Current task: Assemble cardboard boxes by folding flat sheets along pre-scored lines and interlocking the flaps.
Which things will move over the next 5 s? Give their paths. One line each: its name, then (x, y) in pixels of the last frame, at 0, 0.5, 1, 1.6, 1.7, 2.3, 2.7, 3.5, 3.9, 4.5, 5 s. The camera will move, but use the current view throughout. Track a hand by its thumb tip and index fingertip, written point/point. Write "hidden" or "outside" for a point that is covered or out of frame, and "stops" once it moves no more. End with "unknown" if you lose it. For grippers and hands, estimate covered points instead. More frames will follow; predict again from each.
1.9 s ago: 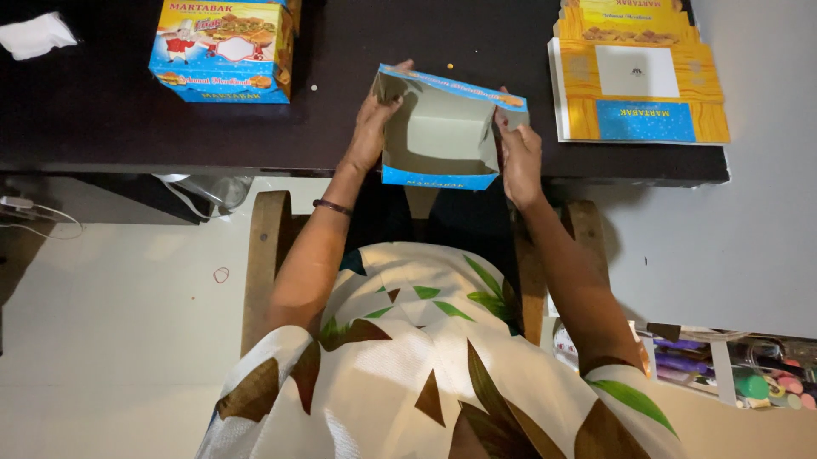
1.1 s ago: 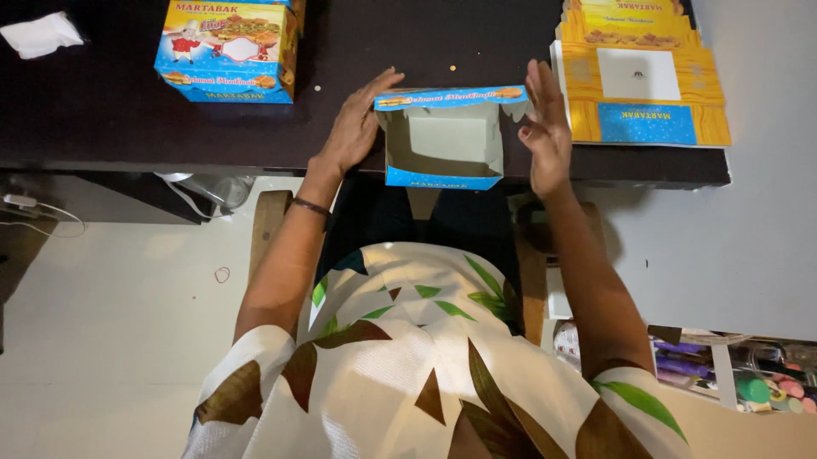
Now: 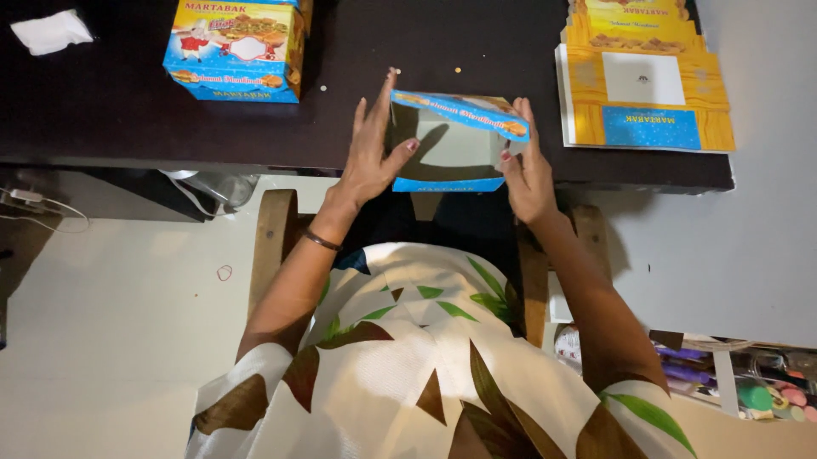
blue and yellow martabak box: (453, 138) (449, 142) (448, 140) (445, 139) (441, 139) (446, 137) (446, 138) (446, 135) (446, 130) (427, 112) (424, 112)
left hand: (414, 139)/(391, 76) (377, 140)/(399, 114) (394, 177)/(401, 127) (383, 160)/(400, 142) (377, 162)/(396, 147) (390, 184)/(400, 145) (400, 176)/(399, 139) (397, 172)/(401, 144) (395, 166)/(388, 132) (366, 126)/(358, 92) (348, 110)/(341, 77)
right hand: (507, 152)/(528, 104) (509, 156)/(506, 124) (496, 178)/(501, 129) (501, 173)/(498, 132) (498, 174)/(494, 135) (503, 180)/(499, 134) (505, 193)/(492, 130) (487, 178)/(490, 135) (484, 171)/(504, 128) (466, 172)/(489, 125) (476, 166)/(490, 124)

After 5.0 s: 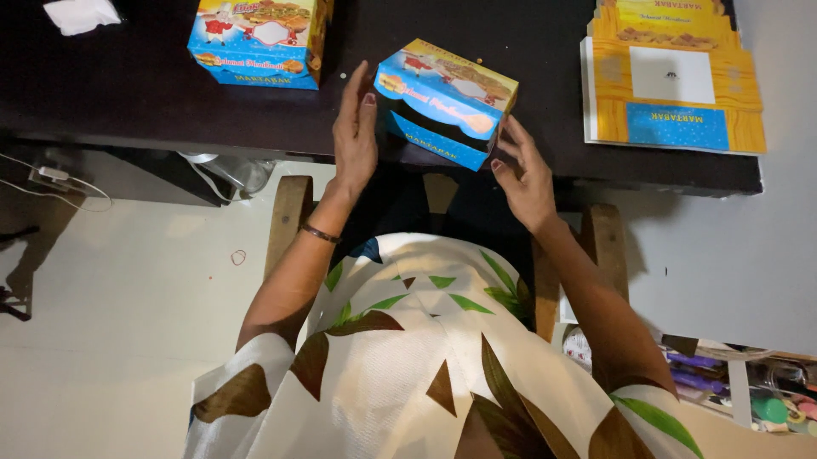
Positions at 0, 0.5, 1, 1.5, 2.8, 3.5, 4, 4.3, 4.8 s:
left hand: (369, 99)/(363, 64) (420, 129)/(429, 129) (475, 102)/(470, 115) (454, 117)/(447, 133) (442, 136)/(439, 147) (468, 151)/(463, 147) (466, 157)/(460, 150) (455, 158)/(453, 158) (458, 155)/(458, 158)
right hand: (496, 161)/(512, 118) (510, 155)/(515, 122) (502, 159)/(504, 127) (508, 131)/(516, 115) (488, 148)/(502, 127) (487, 147)/(497, 128) (483, 150)/(491, 132) (482, 152)/(489, 135) (479, 153)/(476, 138)

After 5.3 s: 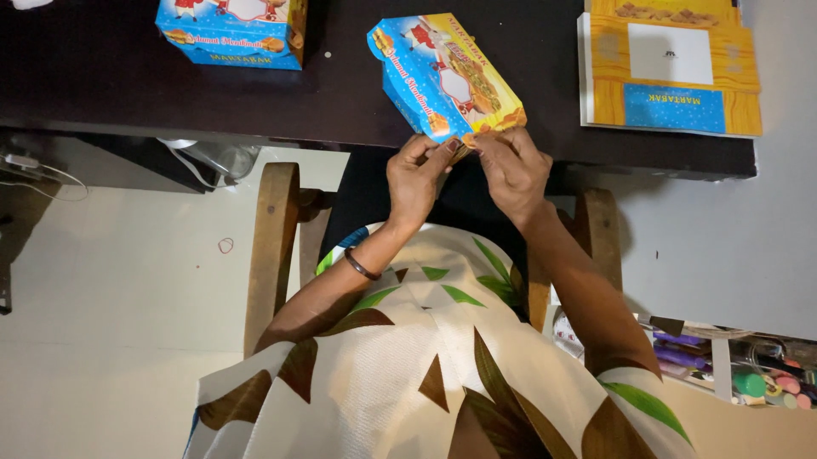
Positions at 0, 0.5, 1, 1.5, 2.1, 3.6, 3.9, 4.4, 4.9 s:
left hand: (455, 145)/(454, 145) (454, 145)/(454, 143) (448, 145)/(448, 145) (447, 147)/(447, 147) (451, 150)/(452, 154) (431, 150)/(435, 149) (424, 145)/(427, 146) (433, 128)/(432, 133) (436, 121)/(433, 130)
right hand: (481, 142)/(470, 139) (482, 145)/(469, 142) (481, 141)/(470, 134) (484, 143)/(474, 132) (479, 150)/(471, 142) (480, 139)/(492, 126) (471, 136)/(482, 122) (451, 136)/(460, 121) (453, 144)/(454, 124)

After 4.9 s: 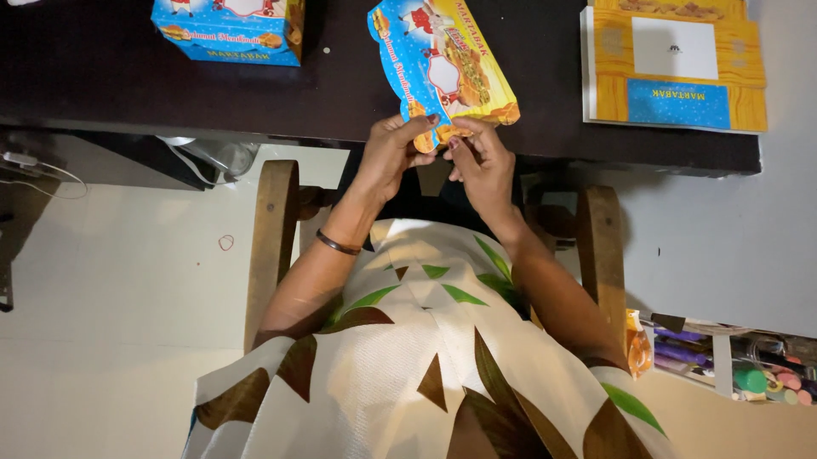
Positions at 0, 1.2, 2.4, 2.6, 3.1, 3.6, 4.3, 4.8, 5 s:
blue and yellow martabak box: (440, 68) (456, 64) (463, 69) stops
left hand: (436, 118)/(433, 127) (442, 138)/(446, 137) (442, 139)/(441, 137) (439, 140)/(439, 138) (449, 140)/(447, 137) (453, 131)/(452, 132) (467, 137)/(468, 135) (472, 141)/(475, 135) (467, 144)/(469, 138)
right hand: (454, 141)/(455, 121) (462, 143)/(458, 126) (474, 141)/(461, 132) (478, 137)/(464, 129) (479, 136)/(469, 120) (486, 132)/(474, 124) (484, 137)/(479, 127) (489, 135)/(485, 128) (489, 135)/(485, 129)

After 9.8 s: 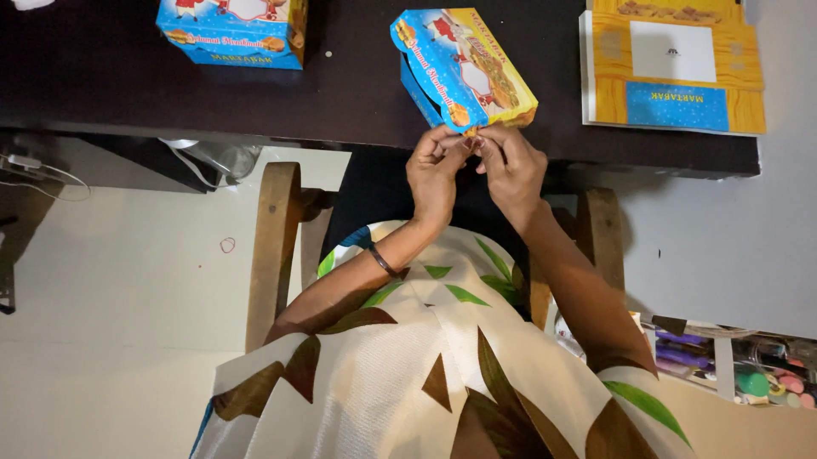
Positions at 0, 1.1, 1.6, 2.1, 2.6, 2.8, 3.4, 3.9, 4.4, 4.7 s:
left hand: (469, 143)/(462, 128) (471, 147)/(468, 137) (470, 144)/(468, 135) (472, 144)/(472, 139) (473, 143)/(472, 136) (472, 143)/(471, 136) (471, 144)/(470, 137) (470, 136)/(466, 134) (456, 129)/(448, 124) (455, 126)/(457, 121)

